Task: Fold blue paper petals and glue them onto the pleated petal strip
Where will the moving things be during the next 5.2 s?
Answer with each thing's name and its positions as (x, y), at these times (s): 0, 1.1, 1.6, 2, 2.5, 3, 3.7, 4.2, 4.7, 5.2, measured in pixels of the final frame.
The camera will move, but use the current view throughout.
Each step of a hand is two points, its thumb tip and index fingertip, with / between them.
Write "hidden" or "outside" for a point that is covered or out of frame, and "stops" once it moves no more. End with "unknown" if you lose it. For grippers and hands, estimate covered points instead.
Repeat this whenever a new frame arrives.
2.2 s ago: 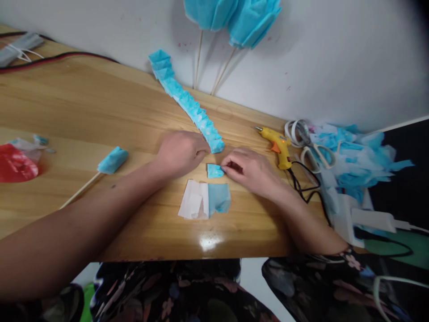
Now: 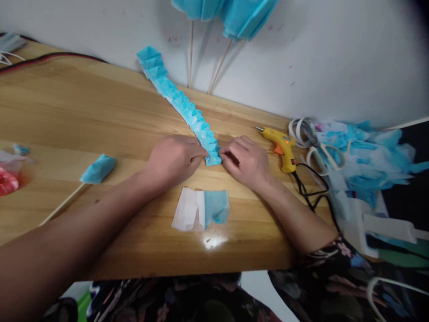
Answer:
right hand: (221, 153)/(221, 156) (226, 154)/(213, 141) (225, 158)/(212, 138) (222, 161)/(209, 138) (220, 164)/(208, 136) (231, 160)/(217, 133) (231, 156)/(216, 135) (230, 156)/(214, 137) (229, 155)/(212, 137) (237, 159)/(219, 136)

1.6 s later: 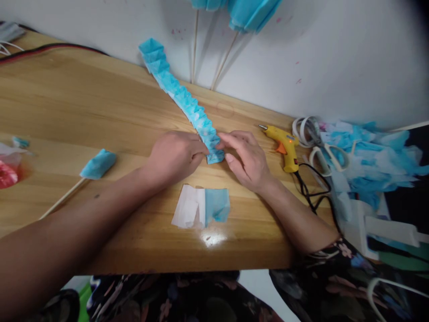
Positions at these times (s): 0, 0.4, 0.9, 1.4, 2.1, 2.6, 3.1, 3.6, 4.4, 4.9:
right hand: (227, 156)/(215, 135) (224, 158)/(211, 134) (222, 161)/(211, 133) (233, 157)/(220, 130) (234, 154)/(219, 132) (233, 154)/(216, 134) (231, 152)/(215, 134) (239, 157)/(222, 133) (233, 155)/(216, 132) (234, 160)/(219, 130)

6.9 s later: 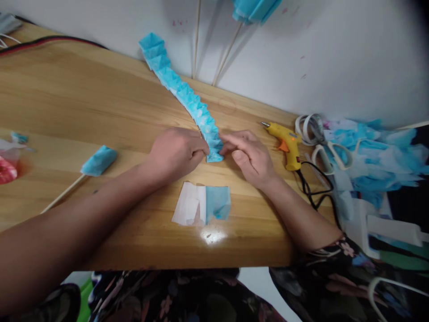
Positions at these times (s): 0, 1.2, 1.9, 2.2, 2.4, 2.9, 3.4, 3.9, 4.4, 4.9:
small folded blue petal: (214, 157) (214, 157) (220, 157) (220, 157) (220, 157) (220, 157) (220, 157) (220, 157) (223, 167) (222, 164)
left hand: (200, 147)/(205, 156) (197, 145)/(208, 154) (193, 139)/(206, 142) (199, 141)/(204, 140) (202, 140)/(202, 140) (205, 132)/(189, 146) (201, 128)/(195, 139) (199, 127)/(207, 101) (202, 137)/(209, 100) (203, 139)/(211, 103)
right hand: (235, 153)/(216, 138) (232, 151)/(213, 137) (256, 128)/(244, 129) (253, 129)/(246, 135) (250, 130)/(244, 129) (249, 123)/(246, 117) (246, 124)/(239, 117) (241, 130)/(232, 121) (235, 141)/(221, 123) (231, 143)/(217, 124)

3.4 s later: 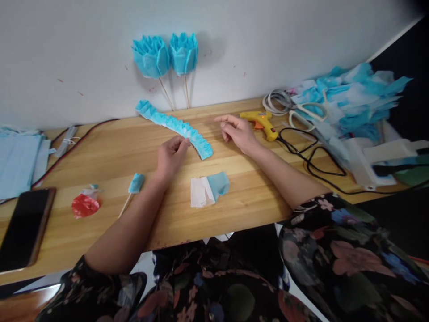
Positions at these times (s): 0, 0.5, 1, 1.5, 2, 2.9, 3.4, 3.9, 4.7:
left hand: (188, 140)/(187, 148) (186, 140)/(185, 123) (191, 145)/(186, 121) (193, 146)/(188, 122) (193, 149)/(192, 123) (190, 148)/(189, 125) (191, 152)/(194, 130) (191, 152)/(195, 132) (193, 157)/(201, 144)
right hand: (219, 124)/(213, 122) (215, 130)/(207, 127) (213, 139)/(200, 131) (212, 141)/(198, 133) (210, 143)/(196, 135) (212, 141)/(200, 133) (212, 141)/(199, 134) (212, 149)/(200, 146) (214, 143)/(205, 144)

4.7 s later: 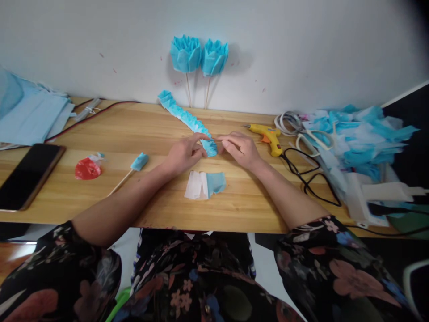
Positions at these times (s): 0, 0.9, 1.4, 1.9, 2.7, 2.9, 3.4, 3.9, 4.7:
left hand: (198, 152)/(209, 141) (199, 152)/(208, 145) (198, 149)/(204, 142) (197, 149)/(204, 145) (198, 151)/(206, 145) (198, 151)/(206, 146) (196, 144)/(200, 135) (197, 147)/(204, 138) (193, 144)/(199, 134)
right hand: (222, 142)/(212, 142) (216, 150)/(211, 152) (214, 151)/(212, 155) (228, 135)/(219, 143) (235, 128)/(224, 130) (221, 140)/(213, 140) (218, 142)/(210, 144) (220, 141)/(211, 135) (215, 146)/(205, 139)

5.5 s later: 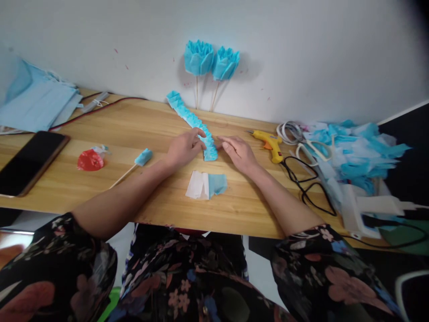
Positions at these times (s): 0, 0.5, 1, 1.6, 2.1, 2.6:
left hand: (197, 145)/(205, 139) (198, 143)/(205, 132) (201, 145)/(209, 127) (199, 145)/(206, 127) (198, 144)/(206, 133) (199, 145)/(207, 140)
right hand: (223, 143)/(214, 138) (219, 149)/(209, 140) (222, 146)/(211, 139) (217, 150)/(207, 142) (216, 151)/(207, 144) (236, 135)/(234, 127)

